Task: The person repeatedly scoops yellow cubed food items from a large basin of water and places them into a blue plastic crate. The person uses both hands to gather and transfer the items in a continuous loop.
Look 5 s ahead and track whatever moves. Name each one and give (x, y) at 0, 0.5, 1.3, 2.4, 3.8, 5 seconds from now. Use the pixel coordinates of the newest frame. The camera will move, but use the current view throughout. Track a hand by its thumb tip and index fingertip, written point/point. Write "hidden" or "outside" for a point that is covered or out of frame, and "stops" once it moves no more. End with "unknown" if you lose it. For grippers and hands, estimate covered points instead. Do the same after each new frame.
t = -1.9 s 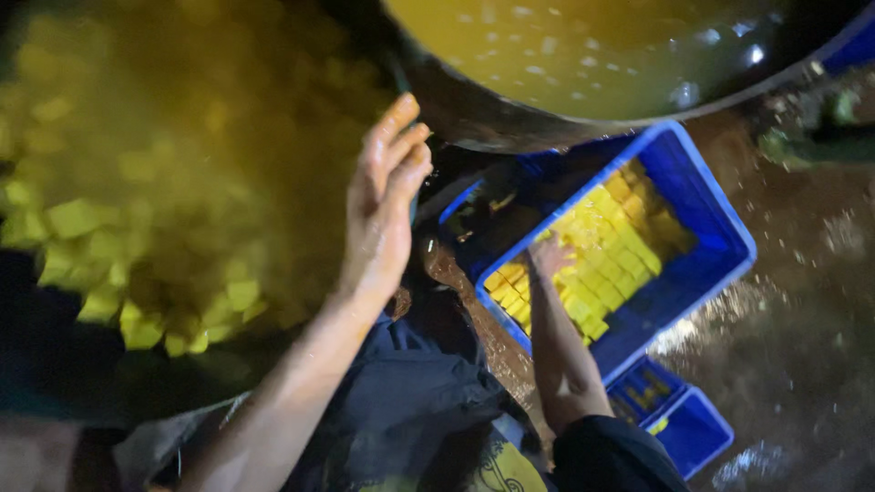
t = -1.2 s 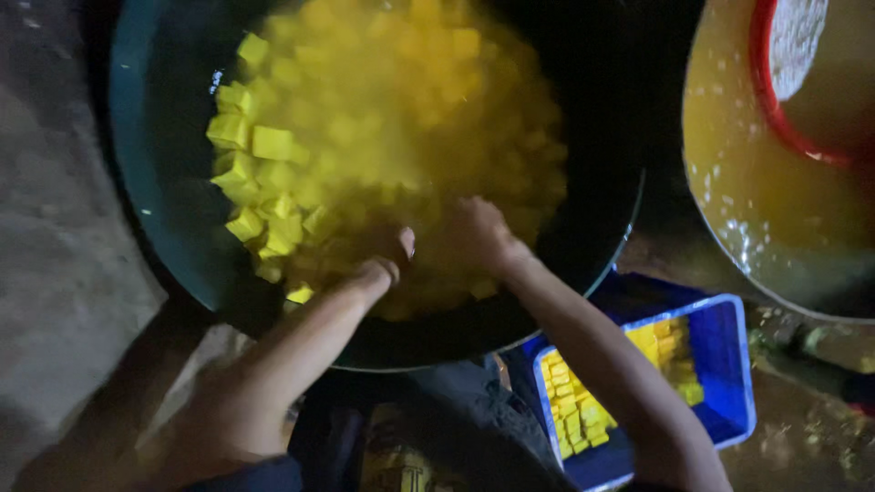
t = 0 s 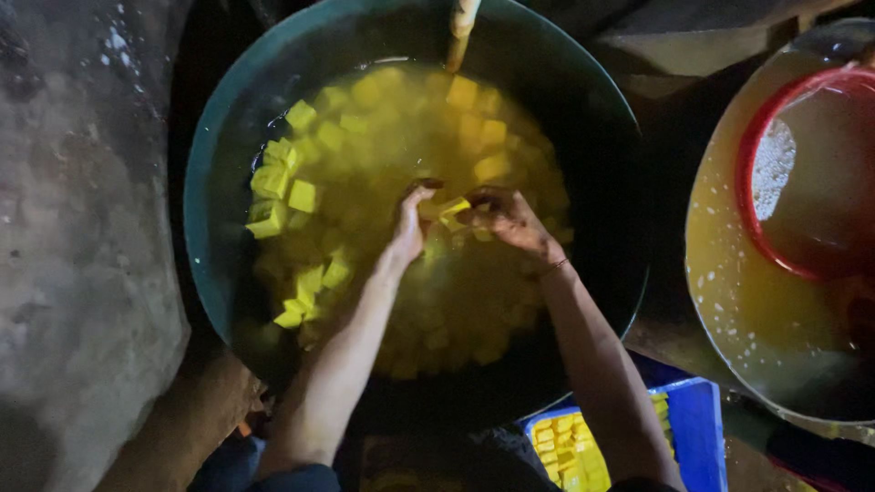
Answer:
stack of yellow tofu cubes: (448, 209) (430, 211) (379, 187) (601, 315) hidden hidden
left hand: (438, 186)/(441, 176) (411, 176)/(442, 170) (351, 168)/(371, 152) (584, 244)/(609, 268) (430, 323)/(431, 304) (452, 170)/(458, 176)
right hand: (466, 211)/(457, 203) (455, 206)/(449, 195) (421, 230)/(426, 208) (581, 363)/(605, 286) (500, 273)/(503, 250) (494, 190)/(493, 174)

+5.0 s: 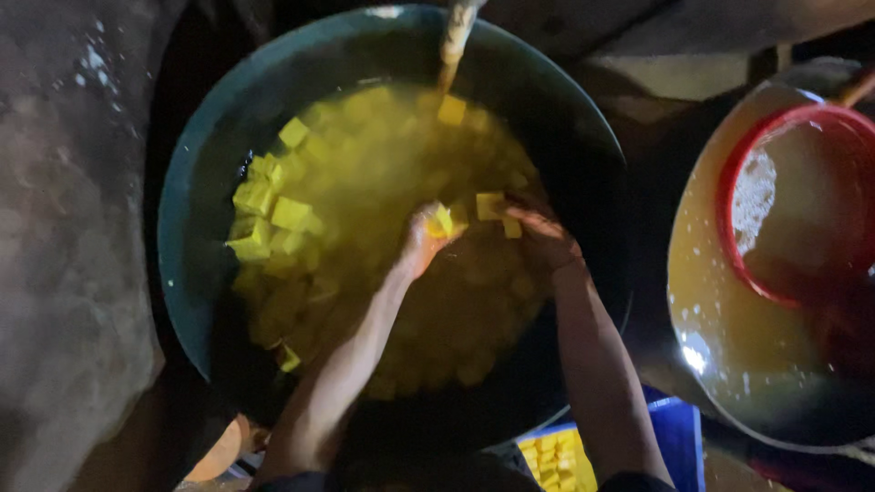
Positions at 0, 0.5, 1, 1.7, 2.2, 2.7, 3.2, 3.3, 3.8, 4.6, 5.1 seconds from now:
stack of yellow tofu cubes: (439, 221) (450, 228) (402, 223) (417, 213) (498, 258) outside (565, 433) hidden hidden hidden hidden
left hand: (443, 192)/(449, 196) (438, 204)/(456, 200) (375, 205)/(395, 190) (391, 197)/(409, 181) (483, 227)/(506, 223) outside/(715, 441) (596, 367)/(589, 330) (560, 334)/(554, 292) (409, 276)/(416, 256) (396, 252)/(398, 240) (412, 262)/(410, 230)
right hand: (484, 212)/(484, 196) (445, 235)/(455, 207) (451, 180)/(465, 159) (459, 235)/(443, 208) (479, 289)/(528, 208) outside (566, 408)/(574, 416) (555, 403)/(562, 406) (584, 385)/(599, 362) (470, 247)/(474, 228) (459, 237)/(466, 219)

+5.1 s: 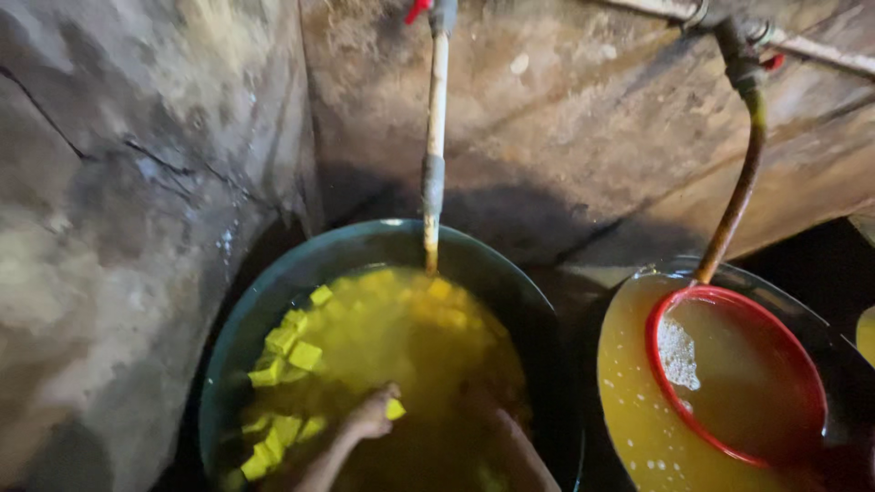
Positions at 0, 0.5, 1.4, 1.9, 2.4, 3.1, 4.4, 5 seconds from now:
stack of yellow tofu cubes: (394, 409) (402, 398) (417, 379) (392, 360) (390, 366) (442, 393) outside outside
left hand: (405, 425)/(407, 396) (379, 420)/(394, 412) (395, 371)/(414, 362) (367, 341)/(385, 333) (372, 346)/(392, 332) (435, 348)/(449, 342) outside/(637, 459) (511, 480)/(511, 443)
right hand: (451, 406)/(458, 392) (436, 405)/(441, 390) (449, 404)/(451, 380) (449, 438)/(457, 415) (426, 409)/(443, 386) (456, 406)/(447, 370) outside outside

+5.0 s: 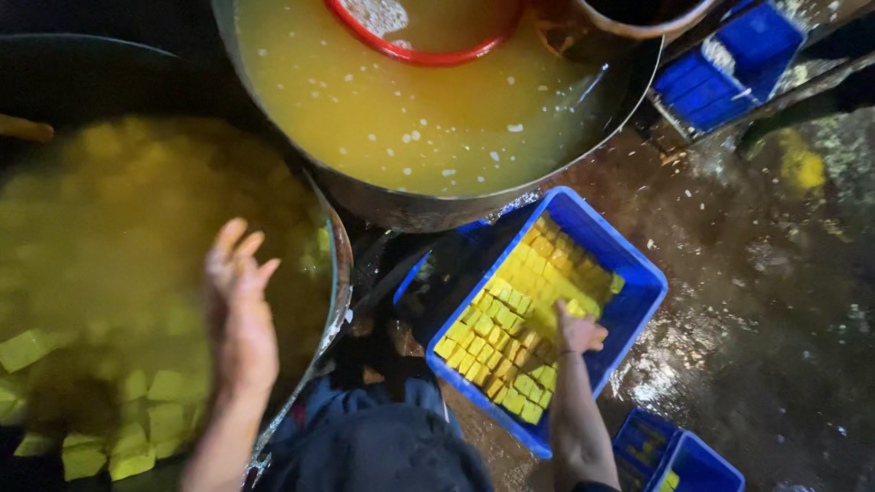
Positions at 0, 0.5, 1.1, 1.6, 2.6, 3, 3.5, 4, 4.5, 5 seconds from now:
stack of yellow tofu cubes: (566, 301) (541, 329) hidden hidden hidden hidden hidden hidden hidden hidden
stack of yellow tofu cubes: hidden hidden hidden hidden (210, 245) (183, 238) (67, 278) (112, 262) (191, 222) (552, 284)
left hand: (246, 266)/(237, 230) (125, 290)/(88, 268) (195, 302)/(184, 298) (263, 259)/(265, 256) (183, 226)/(208, 214) (140, 228)/(150, 211) (20, 283)/(30, 259) (76, 264)/(78, 245) (162, 201)/(185, 177) (378, 224)/(376, 177)
right hand: (556, 301)/(590, 315) (525, 323)/(551, 317) (273, 247)/(254, 211) (285, 243)/(272, 211) (197, 251)/(179, 232) (190, 243)/(181, 206) (184, 285)/(175, 267) (159, 262)/(156, 251) (182, 253)/(146, 163) (578, 281)/(556, 262)

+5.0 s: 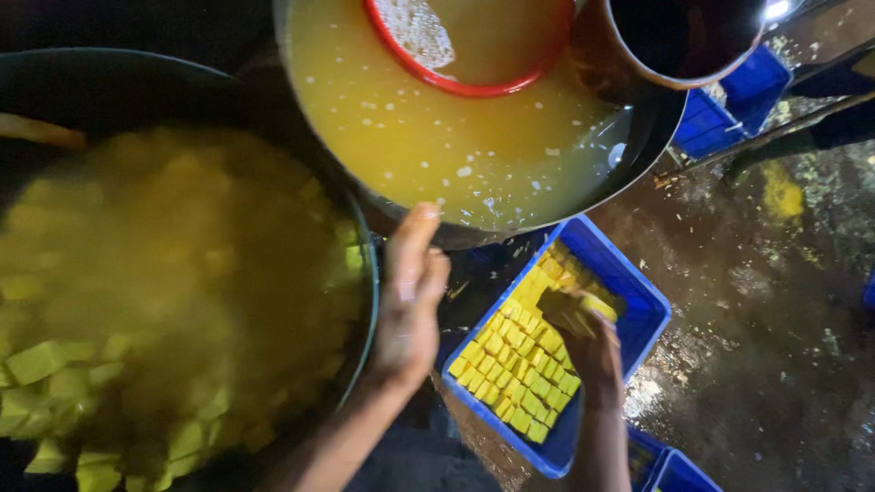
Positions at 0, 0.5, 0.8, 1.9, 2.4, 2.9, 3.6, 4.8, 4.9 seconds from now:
stack of yellow tofu cubes: (574, 312) (526, 296) hidden hidden hidden hidden hidden hidden hidden
stack of yellow tofu cubes: hidden hidden hidden (247, 254) (199, 244) (191, 247) (181, 261) (174, 257) (172, 264)
left hand: (441, 260)/(435, 213) (219, 273)/(180, 236) (245, 316)/(233, 302) (258, 253)/(258, 242) (175, 239)/(188, 221) (170, 241)/(177, 221) (145, 264)/(152, 238) (130, 256)/(138, 230) (136, 274)/(144, 247)
right hand: (601, 311)/(576, 290) (488, 291)/(521, 273) (444, 265)/(445, 242) (190, 212)/(209, 205) (207, 240)/(213, 221) (201, 255)/(205, 241) (234, 183)/(233, 167) (199, 277)/(183, 238) (209, 285)/(192, 246)

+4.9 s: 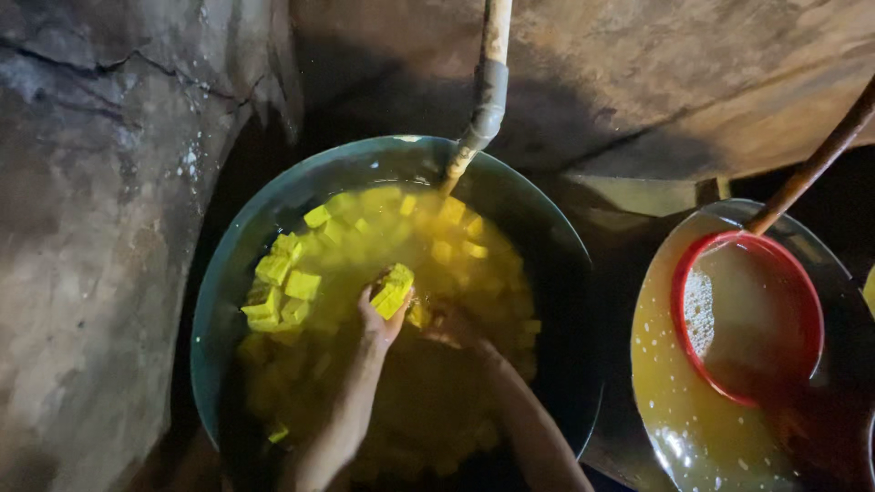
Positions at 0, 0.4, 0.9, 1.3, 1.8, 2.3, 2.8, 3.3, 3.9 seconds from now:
stack of yellow tofu cubes: (392, 291) (377, 281) (429, 293) (520, 398) outside outside hidden hidden hidden
left hand: (370, 279)/(388, 267) (356, 260)/(370, 247) (416, 274)/(428, 259) (518, 339)/(547, 344) outside (518, 394)/(518, 349) (411, 381)/(409, 364) (423, 327)/(425, 316) (408, 289)/(407, 280)
right hand: (410, 331)/(418, 295) (402, 320)/(411, 291) (442, 312)/(445, 293) (505, 443)/(525, 363) outside outside (449, 381)/(450, 373) (453, 316)/(455, 303) (414, 266)/(418, 253)

